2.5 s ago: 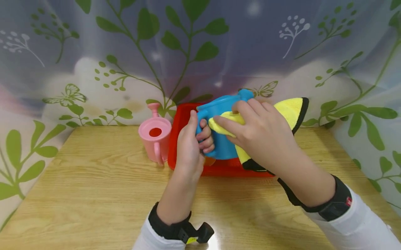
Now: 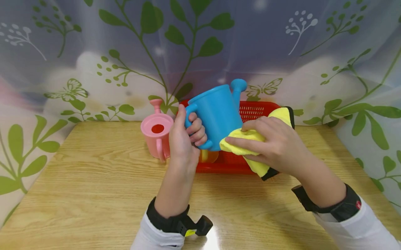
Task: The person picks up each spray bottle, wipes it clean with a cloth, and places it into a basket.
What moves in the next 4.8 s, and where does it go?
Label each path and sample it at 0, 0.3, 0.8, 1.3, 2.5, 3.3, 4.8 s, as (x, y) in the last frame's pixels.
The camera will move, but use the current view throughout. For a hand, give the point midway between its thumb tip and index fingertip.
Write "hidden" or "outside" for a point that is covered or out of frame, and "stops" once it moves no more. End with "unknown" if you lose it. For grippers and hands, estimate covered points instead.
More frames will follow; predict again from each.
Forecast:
blue watering can: (216, 117) (217, 118) (220, 123) (223, 125) (215, 117) (212, 115) (222, 123)
yellow cloth with black trim: (260, 142) (257, 137) (252, 126) (248, 115) (254, 143) (262, 152) (250, 116)
left hand: (188, 113) (190, 113) (195, 116) (197, 116) (186, 114) (182, 113) (196, 116)
right hand: (232, 146) (232, 135) (230, 112) (228, 92) (234, 126) (244, 139) (233, 95)

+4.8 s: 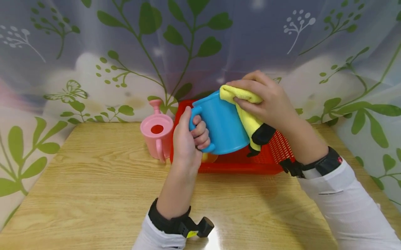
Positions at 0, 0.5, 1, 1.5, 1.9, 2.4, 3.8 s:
blue watering can: (221, 123) (221, 122) (216, 118) (207, 113) (206, 113) (209, 114) (218, 118)
yellow cloth with black trim: (249, 116) (249, 111) (249, 122) (251, 140) (252, 147) (255, 147) (250, 112)
left hand: (194, 116) (193, 116) (185, 115) (177, 113) (175, 113) (178, 113) (186, 116)
right hand: (232, 95) (233, 85) (235, 99) (237, 119) (242, 129) (245, 127) (235, 86)

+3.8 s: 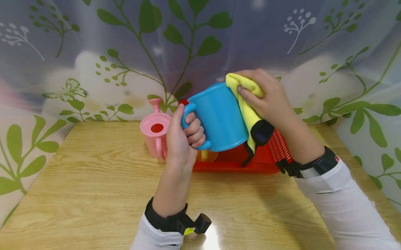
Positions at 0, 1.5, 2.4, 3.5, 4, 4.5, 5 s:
blue watering can: (218, 117) (211, 112) (206, 109) (221, 117) (225, 120) (220, 117) (211, 111)
yellow cloth with black trim: (250, 111) (250, 132) (254, 145) (254, 121) (256, 114) (253, 121) (252, 136)
left hand: (186, 115) (180, 114) (172, 113) (188, 116) (192, 117) (188, 115) (178, 114)
right hand: (236, 85) (239, 104) (243, 117) (241, 91) (242, 83) (241, 91) (240, 108)

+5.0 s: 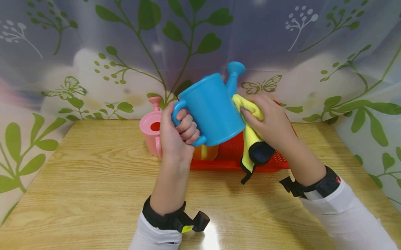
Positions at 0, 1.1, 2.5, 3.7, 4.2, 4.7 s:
blue watering can: (211, 110) (217, 114) (228, 120) (217, 112) (212, 110) (212, 110)
yellow cloth with black trim: (253, 135) (254, 131) (265, 112) (255, 138) (271, 145) (274, 144)
left hand: (178, 112) (184, 112) (193, 116) (181, 114) (180, 114) (188, 117)
right hand: (240, 107) (244, 103) (259, 85) (248, 112) (267, 117) (272, 117)

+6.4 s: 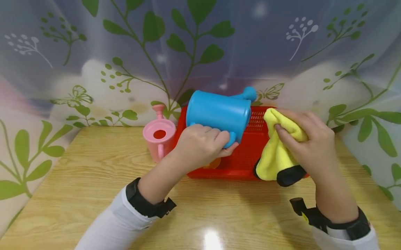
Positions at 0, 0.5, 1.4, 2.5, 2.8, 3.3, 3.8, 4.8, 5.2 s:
blue watering can: (218, 115) (218, 116) (222, 125) (220, 120) (221, 121) (227, 129) (229, 135) (227, 132) (223, 129)
yellow cloth with black trim: (278, 147) (294, 131) (274, 109) (284, 121) (287, 124) (275, 124) (250, 121) (268, 130) (287, 138)
left hand: (226, 144) (228, 141) (243, 146) (233, 144) (233, 146) (240, 152) (243, 156) (238, 155) (233, 153)
right hand: (273, 121) (252, 126) (227, 112) (239, 120) (249, 119) (235, 117) (214, 113) (230, 118) (249, 124)

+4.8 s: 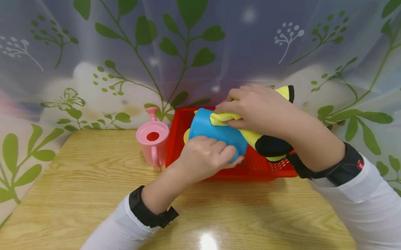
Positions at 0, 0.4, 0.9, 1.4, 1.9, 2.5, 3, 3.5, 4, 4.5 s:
blue watering can: (219, 133) (215, 130) (218, 130) (220, 134) (225, 139) (218, 132) (213, 130) (215, 130) (216, 134) (222, 139)
yellow cloth with black trim: (258, 131) (276, 138) (278, 138) (257, 132) (241, 123) (255, 130) (277, 138) (277, 139) (260, 135) (242, 125)
left hand: (230, 155) (225, 154) (227, 156) (231, 159) (234, 161) (228, 158) (222, 155) (224, 157) (226, 160) (232, 164)
right hand: (222, 119) (240, 125) (243, 126) (221, 115) (207, 108) (222, 113) (242, 120) (243, 120) (224, 115) (210, 110)

